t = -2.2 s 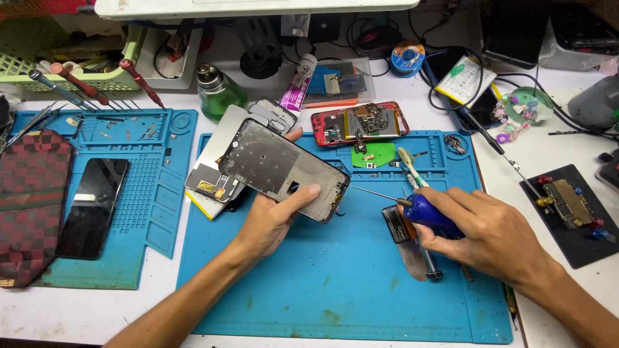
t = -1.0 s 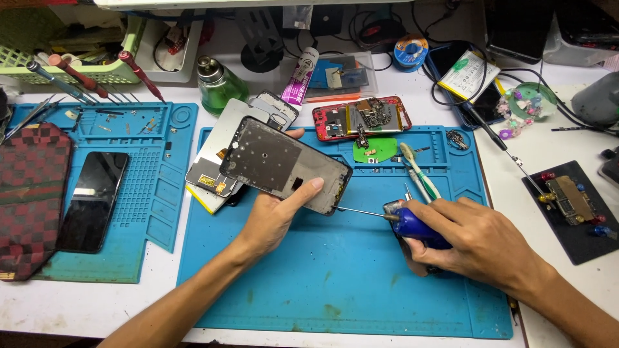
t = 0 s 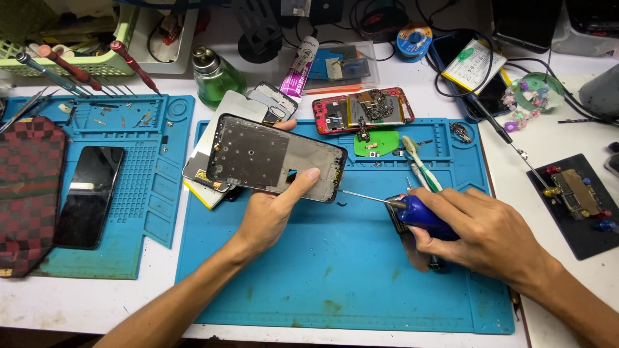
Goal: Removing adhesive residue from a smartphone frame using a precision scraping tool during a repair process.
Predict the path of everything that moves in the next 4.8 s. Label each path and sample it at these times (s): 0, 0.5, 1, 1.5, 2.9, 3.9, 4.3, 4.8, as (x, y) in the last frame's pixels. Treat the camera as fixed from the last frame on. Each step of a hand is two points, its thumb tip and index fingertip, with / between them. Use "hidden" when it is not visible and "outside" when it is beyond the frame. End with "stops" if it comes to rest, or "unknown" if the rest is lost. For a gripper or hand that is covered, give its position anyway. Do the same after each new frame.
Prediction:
blue rotary glue remover tool: (426, 216) (423, 222) (423, 221) (423, 219) (411, 237) (432, 208) (428, 213) (427, 213)
left hand: (315, 170)/(293, 123) (313, 171)/(295, 130) (313, 170)/(295, 132) (313, 172)/(295, 132) (315, 173)/(297, 138) (315, 176)/(302, 138) (321, 180)/(308, 140) (316, 177)/(302, 137)
right hand: (417, 232)/(414, 193) (411, 242)/(406, 198) (413, 241)/(409, 198) (415, 237)/(412, 197) (399, 260)/(397, 207) (420, 233)/(423, 182) (416, 236)/(420, 189) (418, 236)/(419, 188)

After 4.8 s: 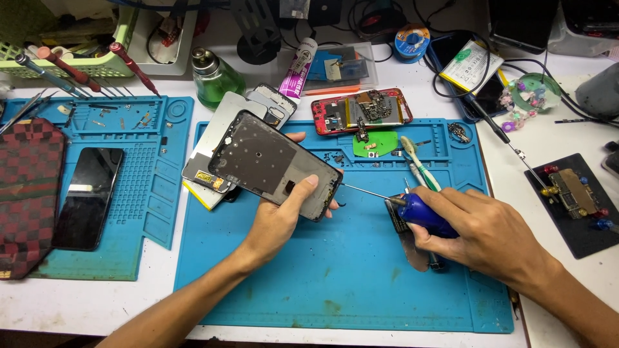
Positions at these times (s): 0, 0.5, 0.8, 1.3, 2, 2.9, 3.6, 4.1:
smartphone frame: (276, 165) (270, 162) (267, 161) (272, 162) (307, 179) (306, 180) (305, 181) (301, 178)
blue rotary glue remover tool: (427, 214) (423, 218) (427, 212) (424, 217) (422, 223) (421, 224) stops
left hand: (316, 178)/(302, 138) (309, 172)/(296, 134) (308, 170)/(293, 132) (311, 174)/(301, 136) (280, 152)/(334, 203) (322, 201)/(320, 193) (321, 196)/(329, 172) (316, 192)/(326, 146)
right hand: (417, 236)/(418, 189) (413, 238)/(412, 198) (415, 231)/(420, 189) (415, 235)/(411, 194) (414, 245)/(406, 200) (415, 249)/(406, 201) stops

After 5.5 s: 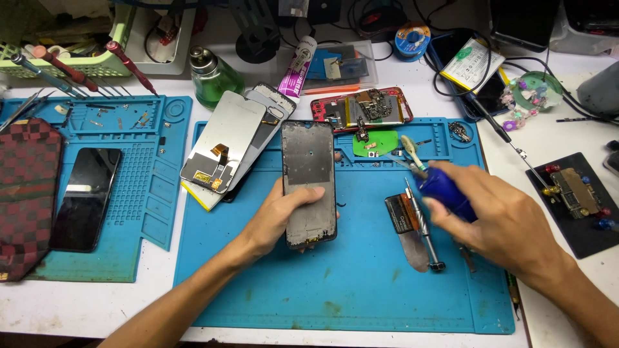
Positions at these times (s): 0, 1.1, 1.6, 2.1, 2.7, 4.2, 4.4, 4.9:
smartphone frame: (309, 183) (322, 198) (322, 197) (324, 195) (327, 183) (306, 206) stops
blue rotary glue remover tool: (447, 192) (473, 166) (464, 164) stops
silver scraping knife: (467, 258) (467, 258) (440, 210) (443, 198) (471, 208) (417, 253) (419, 254) (417, 249)
left hand: (321, 189)/(328, 180) (337, 193)/(349, 167) (334, 188)/(346, 166) (332, 188)/(337, 181) (301, 214)/(340, 186) (310, 214)/(318, 194) (308, 213)/(318, 195) (306, 217)/(326, 201)
right hand: (429, 212)/(436, 165) (451, 179)/(473, 123) (427, 214)/(428, 184) (431, 210)/(426, 184) (438, 230)/(460, 199) (385, 231)/(378, 227) (386, 229)/(380, 225) (381, 227)/(375, 224)

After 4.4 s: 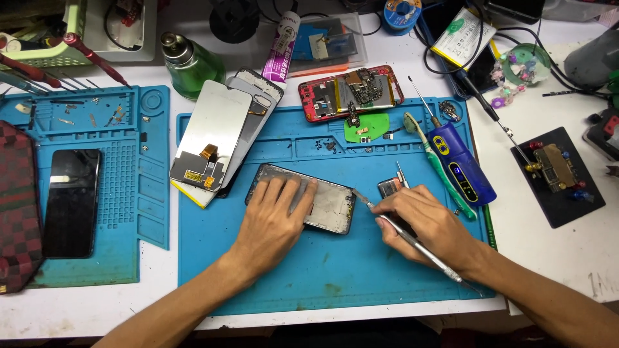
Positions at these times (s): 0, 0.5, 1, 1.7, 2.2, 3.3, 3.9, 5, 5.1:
left hand: (304, 204)/(312, 186) (303, 207)/(321, 191) (301, 207)/(322, 194) (303, 208)/(323, 196) (306, 207)/(326, 198) (318, 208)/(333, 204) (319, 208)/(335, 196) (317, 210)/(328, 202) (317, 210)/(328, 202)
right hand: (381, 217)/(375, 214) (376, 215)/(370, 212) (375, 212)/(370, 212) (371, 209)/(375, 215) (373, 210)/(378, 215) (366, 210)/(370, 215) (376, 219)/(377, 220) stops

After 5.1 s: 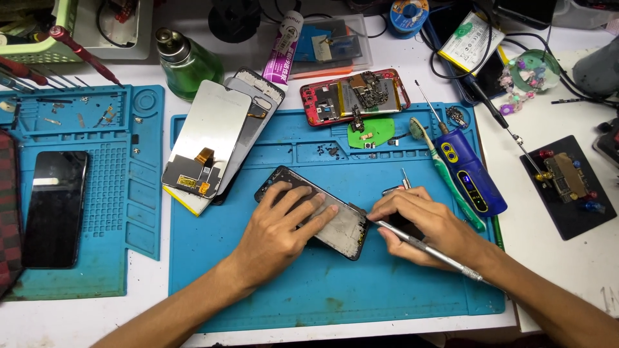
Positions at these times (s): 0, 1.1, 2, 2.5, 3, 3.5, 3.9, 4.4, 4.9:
silver scraping knife: (424, 246) (427, 247) (427, 251) (427, 243) (442, 218) (429, 242) (429, 244) (432, 247) (425, 246)
left hand: (321, 219)/(333, 211) (311, 211)/(337, 206) (312, 215)/(334, 207) (314, 214)/(331, 205) (310, 221)/(329, 212) (314, 217)/(333, 207) stops
right hand: (381, 228)/(376, 220) (382, 234)/(374, 221) (384, 225)/(384, 230) (376, 227)/(373, 217) (382, 200)/(385, 209) (377, 225)/(374, 217) (376, 230)/(375, 221) (381, 228)/(379, 222) (378, 228)/(373, 220)

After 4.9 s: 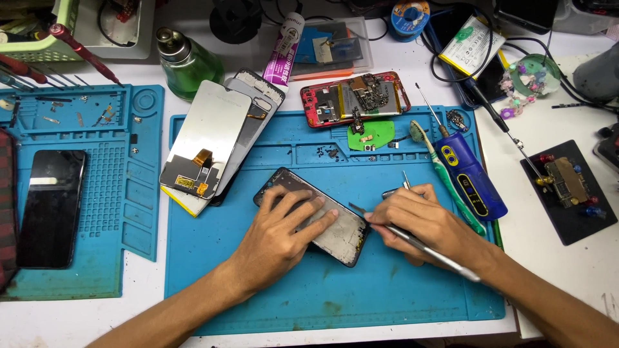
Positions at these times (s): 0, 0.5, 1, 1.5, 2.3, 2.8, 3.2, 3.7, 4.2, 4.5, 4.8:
smartphone frame: (311, 217) (316, 219) (316, 219) (318, 218) (319, 216) (319, 213) (319, 213) (324, 214) stops
silver scraping knife: (425, 249) (433, 257) (432, 256) (431, 250) (428, 249) (438, 259) (433, 254) (445, 256) (427, 253) (441, 258) (442, 257)
right hand: (377, 231)/(372, 223) (382, 237)/(379, 233) (382, 237)/(378, 231) (380, 228)/(377, 226) (375, 227)/(374, 220) (387, 227)/(384, 224) (379, 224)/(378, 221) (393, 225)/(387, 228) (374, 224)/(375, 225) (387, 223)/(389, 229) (388, 225)/(389, 229)

